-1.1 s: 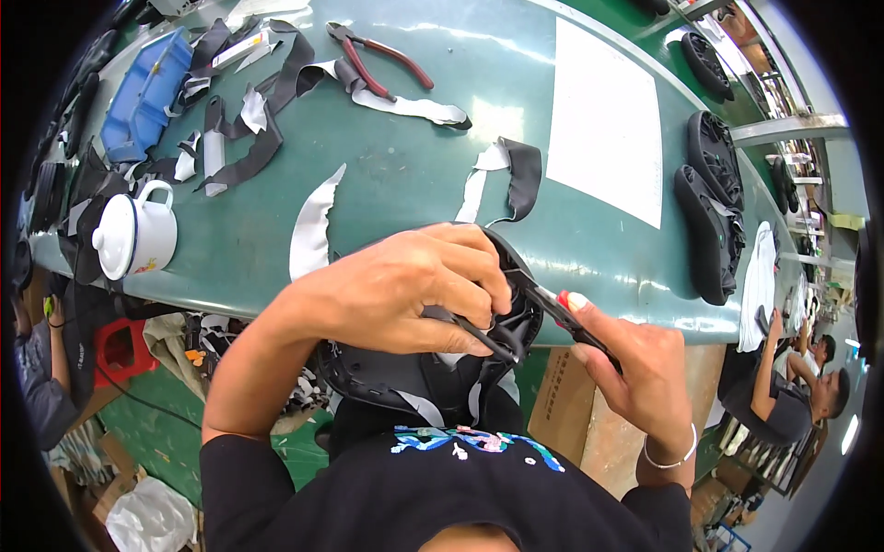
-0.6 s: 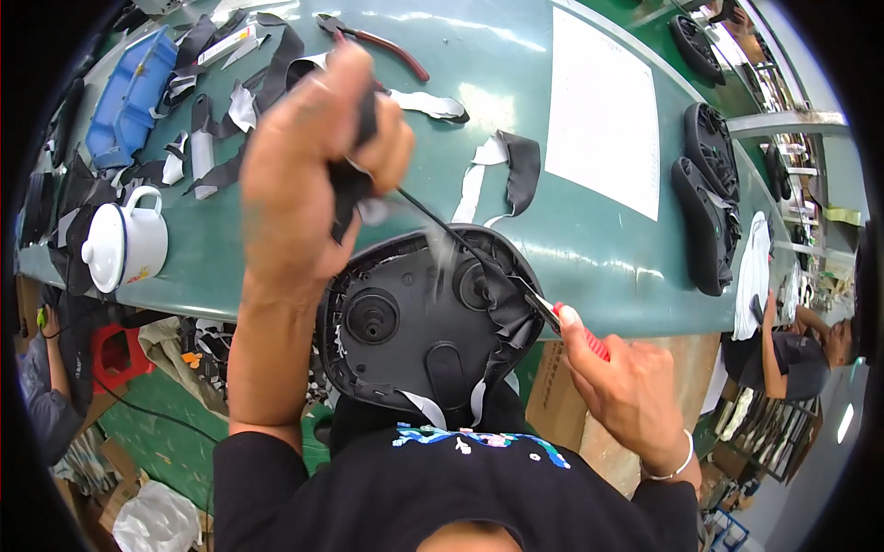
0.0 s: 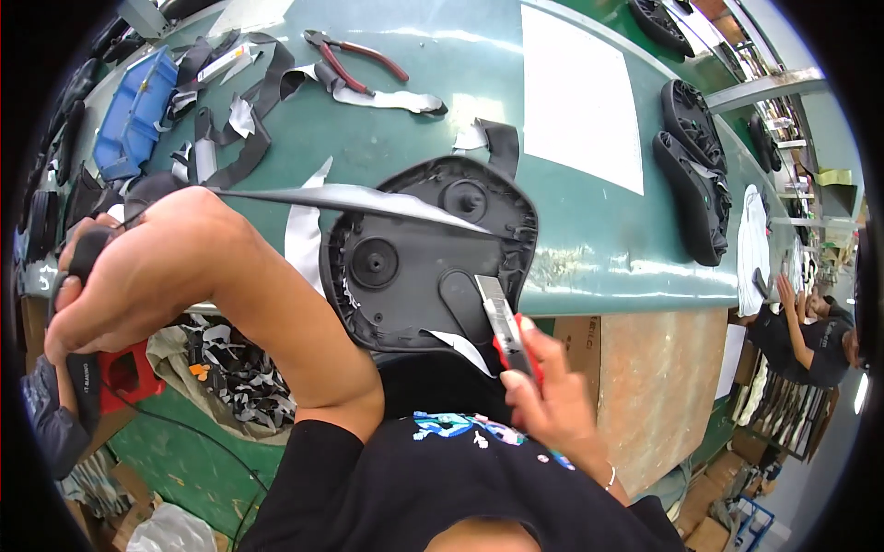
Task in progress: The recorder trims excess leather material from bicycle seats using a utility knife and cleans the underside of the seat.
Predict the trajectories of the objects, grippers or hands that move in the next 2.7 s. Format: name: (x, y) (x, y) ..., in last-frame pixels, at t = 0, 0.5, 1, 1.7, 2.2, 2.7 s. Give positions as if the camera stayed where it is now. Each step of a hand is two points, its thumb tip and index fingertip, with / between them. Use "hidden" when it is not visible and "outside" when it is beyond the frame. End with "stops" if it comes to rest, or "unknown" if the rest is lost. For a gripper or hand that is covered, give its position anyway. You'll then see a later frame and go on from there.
black bicycle seat: (431, 255) (431, 255) (426, 252) outside stops
red utility knife: (508, 338) (521, 249) (536, 177) (268, 98) (283, 299) (297, 300)
red-handled pliers: (348, 58) (348, 58) (348, 58) (340, 52) (431, 137) (366, 253)
long black leather trim strip: (311, 197) (271, 170) hidden hidden hidden hidden
bunch of black and white leather scraps: (249, 121) (249, 121) (249, 121) (300, 223) (313, 308) (313, 323)
white and black leather strip: (391, 101) (391, 101) (391, 101) (343, 92) (378, 126) (378, 126)
right hand: (518, 377)/(537, 322) (536, 300)/(541, 241) (508, 236)/(540, 168) (360, 80)/(376, 66) (461, 184)/(461, 180) (392, 285)/(389, 254)

